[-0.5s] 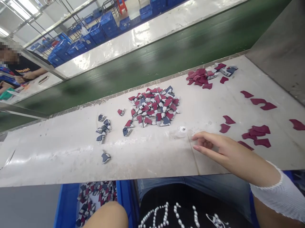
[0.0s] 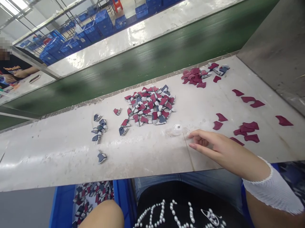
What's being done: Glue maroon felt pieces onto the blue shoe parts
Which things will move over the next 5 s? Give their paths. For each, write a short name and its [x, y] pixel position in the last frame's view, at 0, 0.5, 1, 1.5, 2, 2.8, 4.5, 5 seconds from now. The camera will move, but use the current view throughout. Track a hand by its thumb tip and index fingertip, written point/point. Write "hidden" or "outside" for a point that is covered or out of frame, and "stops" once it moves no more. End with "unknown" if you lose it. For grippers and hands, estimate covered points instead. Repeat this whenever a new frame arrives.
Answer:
translucent glue bottle: [176, 130] [176, 131] [184, 132] [240, 153] [222, 167] [233, 175] [206, 144] [203, 144]
blue and grey shoe part: [102, 157] [102, 157] [121, 149] [167, 143] [176, 153] [182, 161] [170, 143] [168, 145]
right hand: [189, 142]/[188, 141] [175, 139]/[173, 127] [182, 137]/[178, 124] [222, 168]/[212, 146] [198, 173]/[202, 158] [193, 173]/[210, 170] [188, 151]/[196, 143] [190, 150]/[188, 137]

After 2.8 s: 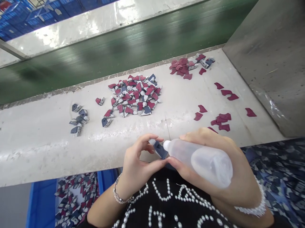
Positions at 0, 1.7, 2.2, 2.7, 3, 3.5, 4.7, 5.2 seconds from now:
translucent glue bottle: [200, 161] [184, 133] [181, 133] [192, 154] [192, 156] [195, 162] [201, 166] [199, 165]
blue and grey shoe part: [160, 149] [150, 133] [149, 135] [159, 149] [159, 152] [158, 148] [160, 147] [160, 145]
right hand: [167, 161]/[182, 157] [167, 140]/[175, 132] [169, 139]/[169, 126] [171, 163]/[184, 157] [170, 162]/[182, 159] [173, 168]/[187, 164] [177, 170]/[186, 166] [175, 166]/[187, 163]

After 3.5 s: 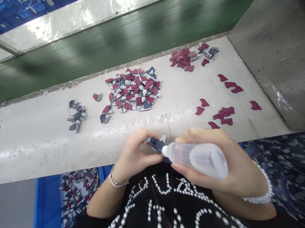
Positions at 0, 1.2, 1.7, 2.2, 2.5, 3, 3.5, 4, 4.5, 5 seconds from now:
translucent glue bottle: [196, 158] [203, 163] [201, 162] [210, 156] [211, 155] [169, 119] [165, 117] stops
blue and grey shoe part: [157, 144] [159, 143] [159, 141] [159, 144] [161, 145] [155, 139] [161, 139] [162, 137] [145, 131] [143, 132]
maroon felt piece: [200, 111] [200, 111] [200, 111] [200, 111] [200, 111] [200, 111] [202, 108] [181, 126] [165, 140] [159, 141]
left hand: [161, 153]/[158, 141] [159, 151]/[159, 141] [159, 149]/[158, 140] [163, 153]/[158, 143] [165, 153]/[159, 144] [158, 146]/[149, 140] [162, 147]/[156, 138] [166, 142]/[159, 137] [152, 134]/[145, 131] [153, 135]/[146, 132]
right hand: [172, 165]/[187, 160] [177, 167]/[187, 162] [175, 162]/[188, 160] [180, 157]/[192, 156] [182, 159]/[192, 155] [167, 124]/[168, 111] [198, 111]/[199, 107] [184, 126]/[185, 123] [166, 142]/[166, 141] [162, 140]/[155, 142]

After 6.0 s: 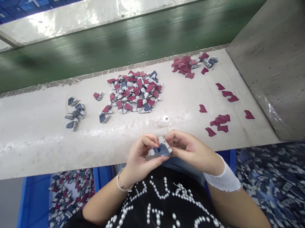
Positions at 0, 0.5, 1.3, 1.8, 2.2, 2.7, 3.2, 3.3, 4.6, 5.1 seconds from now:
translucent glue bottle: [165, 121] [165, 121] [165, 121] [165, 121] [165, 121] [165, 121] [165, 121] [165, 121] [177, 122] [184, 125]
blue and grey shoe part: [161, 149] [161, 141] [161, 147] [163, 146] [162, 150] [160, 160] [160, 158] [158, 153] hidden hidden
maroon felt piece: [170, 149] [162, 144] [164, 150] [165, 148] [163, 153] [162, 165] hidden hidden hidden hidden
left hand: [165, 156]/[157, 148] [161, 147]/[157, 142] [164, 157]/[162, 149] [165, 154]/[159, 148] [161, 159]/[155, 154] [169, 169]/[166, 168] [169, 164]/[160, 171] [165, 159]/[161, 167] unknown
right hand: [165, 146]/[165, 145] [163, 146]/[171, 147] [167, 143]/[161, 145] [171, 142]/[160, 140] [166, 155]/[156, 146] [170, 163]/[160, 168] [161, 159]/[162, 168] [159, 156]/[158, 162] [175, 110]/[170, 119] unknown

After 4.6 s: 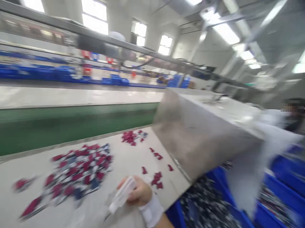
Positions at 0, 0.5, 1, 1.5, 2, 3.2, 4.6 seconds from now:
translucent glue bottle: [122, 194] [126, 196] [130, 197] [133, 181] [127, 221] outside outside
blue and grey shoe part: hidden hidden [99, 217] [111, 217] [105, 225] [103, 225] [101, 224]

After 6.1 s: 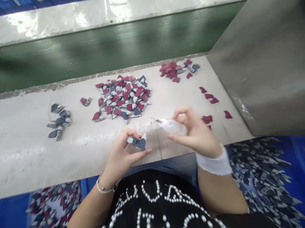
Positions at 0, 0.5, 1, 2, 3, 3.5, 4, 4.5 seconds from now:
translucent glue bottle: [173, 127] [152, 124] stops
blue and grey shoe part: [138, 142] [138, 140] [140, 143] [149, 142] [152, 148] [154, 148] [152, 155] [148, 159]
maroon felt piece: hidden hidden [181, 111] [154, 146] [155, 151] [154, 153] [155, 162] hidden
left hand: [150, 150]/[139, 140] [146, 144]/[139, 134] [149, 149]/[141, 141] [153, 147]/[148, 143] [154, 156]/[151, 151] [154, 158]/[149, 151] [155, 160]/[155, 158] [156, 166]/[154, 160]
right hand: [166, 134]/[170, 117] [171, 115]/[172, 107] [178, 112]/[178, 112] [158, 145]/[160, 147] [158, 151]/[151, 145] [162, 152]/[151, 145] [158, 159]/[150, 158] [150, 162]/[149, 171]

